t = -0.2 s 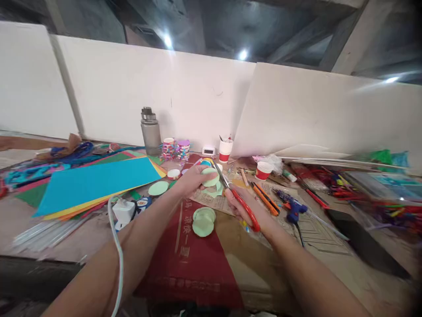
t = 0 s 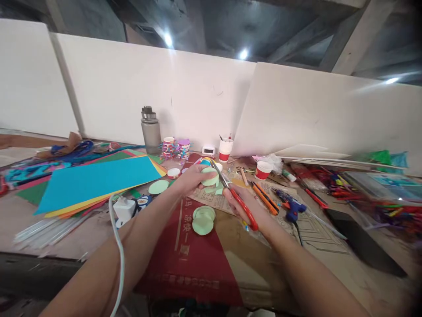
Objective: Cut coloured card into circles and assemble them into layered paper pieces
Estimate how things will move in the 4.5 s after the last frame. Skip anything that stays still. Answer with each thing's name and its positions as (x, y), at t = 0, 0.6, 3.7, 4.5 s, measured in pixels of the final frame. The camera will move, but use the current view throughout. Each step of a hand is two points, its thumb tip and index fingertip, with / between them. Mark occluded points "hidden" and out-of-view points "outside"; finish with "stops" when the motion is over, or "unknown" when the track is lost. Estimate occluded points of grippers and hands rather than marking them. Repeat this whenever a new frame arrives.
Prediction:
red-handled scissors: (233, 193) (244, 183) (253, 178) (252, 178)
light green card circle: (210, 176) (214, 207) (205, 227) (205, 227)
light green card piece: hidden (227, 192) (222, 179) (226, 171)
left hand: (221, 174)/(214, 178) (222, 219)/(215, 214) (226, 179)/(221, 174) (236, 175)/(232, 168)
right hand: (222, 194)/(228, 201) (231, 180)/(237, 187) (241, 176)/(246, 174) (235, 178)/(243, 173)

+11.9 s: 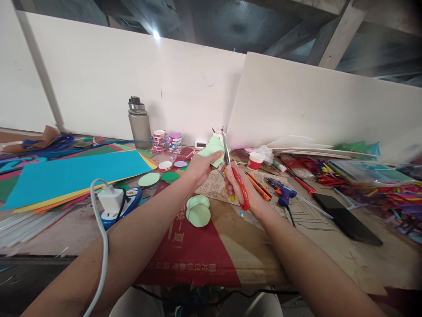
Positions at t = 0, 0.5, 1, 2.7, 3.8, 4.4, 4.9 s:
left hand: (226, 152)/(220, 149) (226, 153)/(222, 150) (224, 153)/(220, 149) (225, 155)/(221, 153) (224, 157)/(220, 157) (221, 159)/(217, 159) (225, 150)/(218, 150)

